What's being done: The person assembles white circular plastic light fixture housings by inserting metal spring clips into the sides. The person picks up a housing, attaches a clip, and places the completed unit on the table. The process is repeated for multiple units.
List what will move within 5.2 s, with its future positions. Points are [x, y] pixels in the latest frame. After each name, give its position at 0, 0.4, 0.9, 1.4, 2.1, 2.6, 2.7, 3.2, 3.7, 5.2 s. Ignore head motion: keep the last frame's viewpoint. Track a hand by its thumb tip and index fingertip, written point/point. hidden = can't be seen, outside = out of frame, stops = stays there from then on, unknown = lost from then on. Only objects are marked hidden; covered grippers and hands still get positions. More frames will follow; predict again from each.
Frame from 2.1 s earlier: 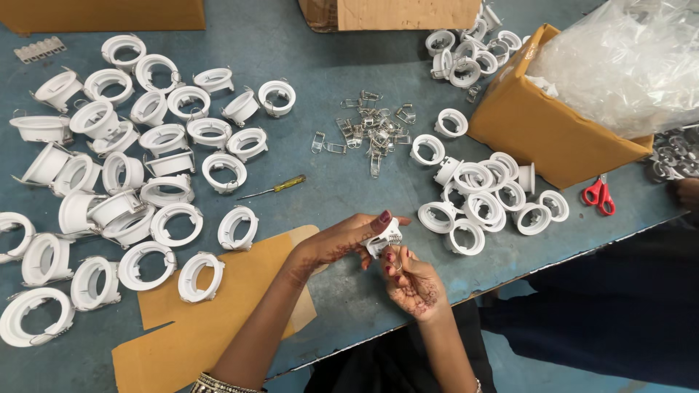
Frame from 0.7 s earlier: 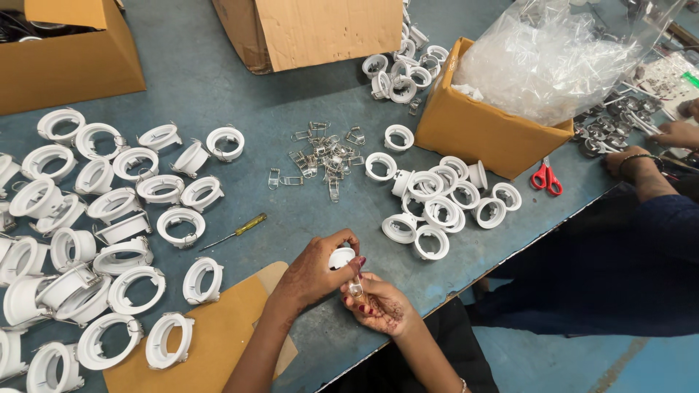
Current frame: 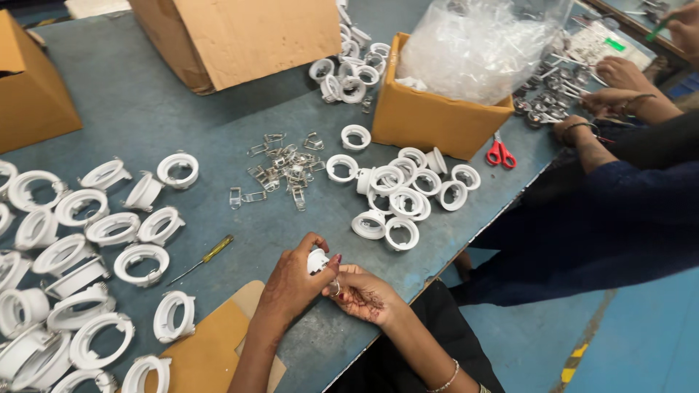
white circular plastic housing: [318, 262] [318, 261] [310, 255] [304, 256] [309, 274] [313, 285] [311, 286] [310, 267] stops
metal spring clip: [334, 287] [332, 285] [325, 275] [324, 268] [326, 255] [330, 267] [327, 267] [328, 254] stops
left hand: [341, 259]/[324, 253] [341, 256]/[324, 246] [329, 246]/[312, 240] [322, 244]/[309, 251] [315, 239]/[325, 261] [321, 256]/[328, 284] [319, 258]/[323, 293] [320, 249]/[323, 253] [327, 244]/[328, 255] [319, 248]/[324, 252]
right hand: [336, 272]/[330, 276] [335, 271]/[331, 275] [331, 259]/[324, 258] [327, 256]/[323, 255] [328, 251]/[328, 250] [333, 265]/[329, 259] [331, 267]/[328, 261] [332, 252]/[327, 242] [336, 262]/[334, 263] [340, 258]/[333, 264]

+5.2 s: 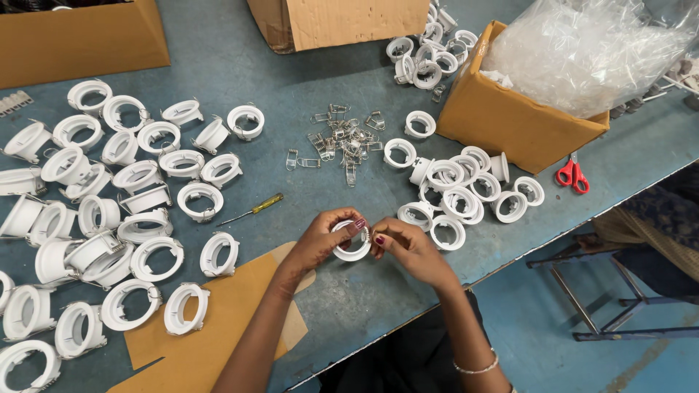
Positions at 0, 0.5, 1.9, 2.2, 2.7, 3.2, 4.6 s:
left hand: [362, 224]/[365, 229] [363, 235]/[366, 225] [368, 229]/[364, 221] [368, 234]/[363, 226] [369, 236]/[365, 227] [368, 235]/[360, 228] [352, 237]/[350, 226]
right hand: [379, 238]/[371, 242] [377, 236]/[377, 233] [374, 246]/[373, 226] [377, 243]/[374, 231] [379, 245]/[377, 234] [380, 244]/[374, 233] [378, 243]/[373, 225]

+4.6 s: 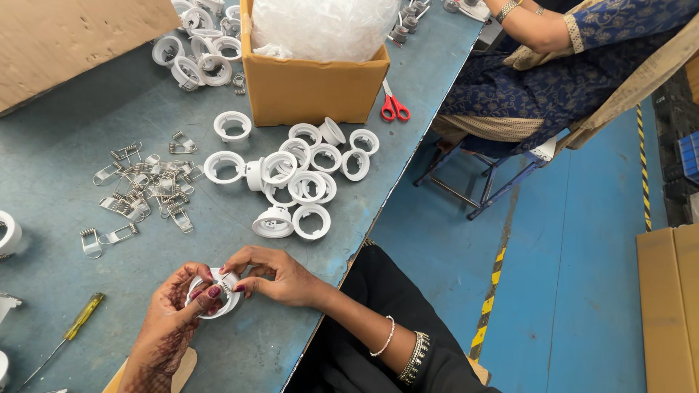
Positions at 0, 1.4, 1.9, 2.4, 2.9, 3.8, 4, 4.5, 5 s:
white circular plastic housing: [213, 293] [215, 290] [209, 295] [209, 298] [207, 301] [215, 297] [216, 296] [155, 289] [144, 293]
metal spring clip: [226, 284] [225, 279] [220, 282] [222, 287] [228, 288] [232, 286] [233, 287] [168, 278] [153, 275]
left hand: [215, 292]/[209, 280] [212, 287]/[213, 279] [210, 288]/[210, 279] [214, 290]/[211, 282] [206, 298]/[207, 280] [225, 294]/[212, 272] [224, 294]/[212, 272] [102, 278]/[121, 268] [82, 291]/[101, 280]
right hand: [239, 288]/[225, 272] [238, 281]/[225, 269] [233, 286]/[220, 271] [233, 291]/[223, 275] [239, 291]/[229, 277] [240, 287]/[233, 280] [241, 287]/[236, 283] [165, 256]/[145, 247] [122, 239]/[126, 230]

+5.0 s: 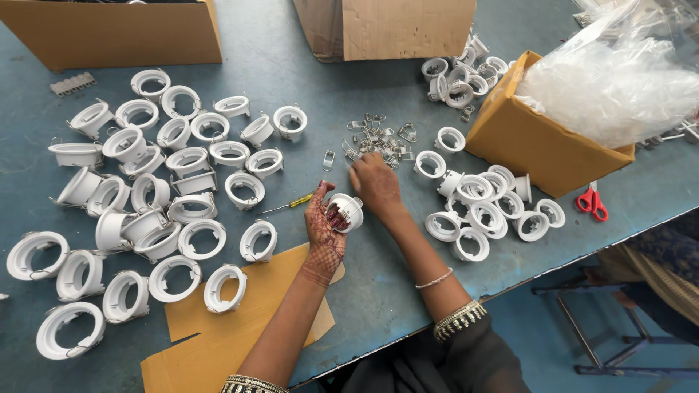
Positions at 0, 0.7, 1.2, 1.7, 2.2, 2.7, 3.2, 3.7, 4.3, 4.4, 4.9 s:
white circular plastic housing: [345, 213] [359, 227] [355, 223] [355, 222] [352, 225] [346, 232] [351, 233] [347, 232] [347, 230] [348, 230] [342, 234]
metal spring clip: [357, 205] [370, 230] [364, 224] [361, 225] [357, 226] [353, 238] [360, 238] [355, 239] [355, 239] [356, 237] [352, 242]
metal spring clip: [352, 176] [358, 189] [353, 187] [350, 193] [345, 187] [348, 188] [354, 190] [346, 201] [341, 195] [341, 193] [336, 201]
left hand: [319, 187]/[329, 189] [355, 189]/[366, 196] [354, 193]/[356, 193] [354, 189]/[355, 184] [352, 193]/[350, 192] [353, 204]/[347, 198] [357, 201]/[351, 199] [350, 198]/[345, 202] [344, 194]/[344, 203] [345, 192]/[344, 203] [335, 196]/[336, 203]
right hand: [350, 171]/[355, 168] [374, 181]/[361, 181] [378, 193]/[353, 177] [361, 196]/[352, 185] [362, 189]/[350, 185] [361, 190]/[353, 186] [371, 192]/[362, 175] [363, 204]/[354, 196] [353, 204]/[351, 193] stops

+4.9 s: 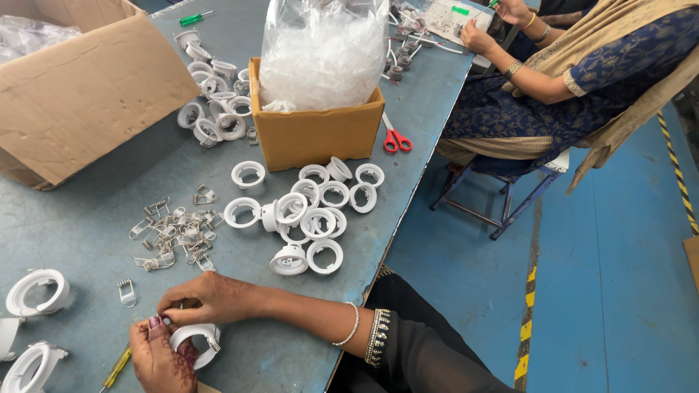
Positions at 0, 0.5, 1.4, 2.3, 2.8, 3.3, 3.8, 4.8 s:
white circular plastic housing: [196, 345] [191, 344] [150, 316] [143, 342] [121, 343] [134, 345] [145, 342] [137, 347]
metal spring clip: [213, 343] [209, 342] [161, 296] [163, 331] hidden hidden hidden hidden
metal spring clip: [162, 320] [159, 321] [158, 276] [166, 293] [148, 330] [164, 338] [173, 340] [184, 330]
left hand: [154, 318]/[164, 322] [143, 323]/[155, 325] [141, 329]/[130, 302] [85, 362]/[132, 322] [60, 354]/[119, 317] [86, 340]/[145, 320] [88, 334]/[156, 316] [140, 339]/[160, 317]
right hand: [172, 320]/[160, 314] [173, 321]/[155, 315] [175, 285]/[157, 278] [183, 292]/[167, 294] [168, 324]/[167, 338] [182, 330]/[182, 344] [185, 331]/[185, 345] [191, 318]/[190, 336]

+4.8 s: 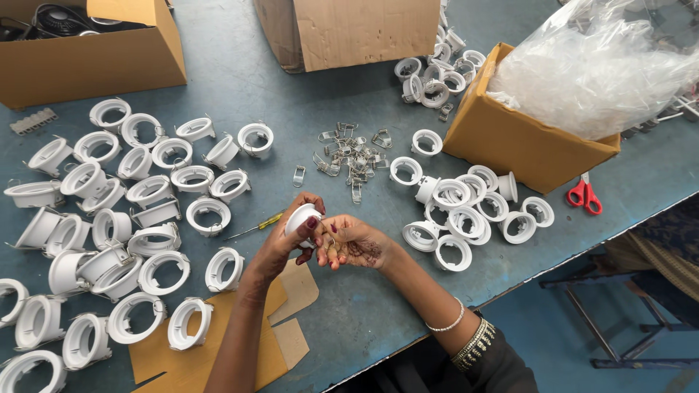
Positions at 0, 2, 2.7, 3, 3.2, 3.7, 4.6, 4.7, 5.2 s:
white circular plastic housing: [303, 224] [289, 220] [289, 235] [283, 233] [287, 235] [297, 229] [296, 228] [295, 229] [303, 248]
metal spring clip: [325, 235] hidden [314, 254] [313, 251] [315, 251] [324, 239] [327, 229] [328, 229] [319, 230]
left hand: [313, 220]/[320, 214] [315, 197]/[312, 197] [307, 225]/[306, 225] [302, 223]/[301, 223] [306, 225]/[303, 223] [320, 225]/[308, 222] [306, 214]/[289, 209] [306, 213]/[290, 210] [305, 216]/[322, 236]

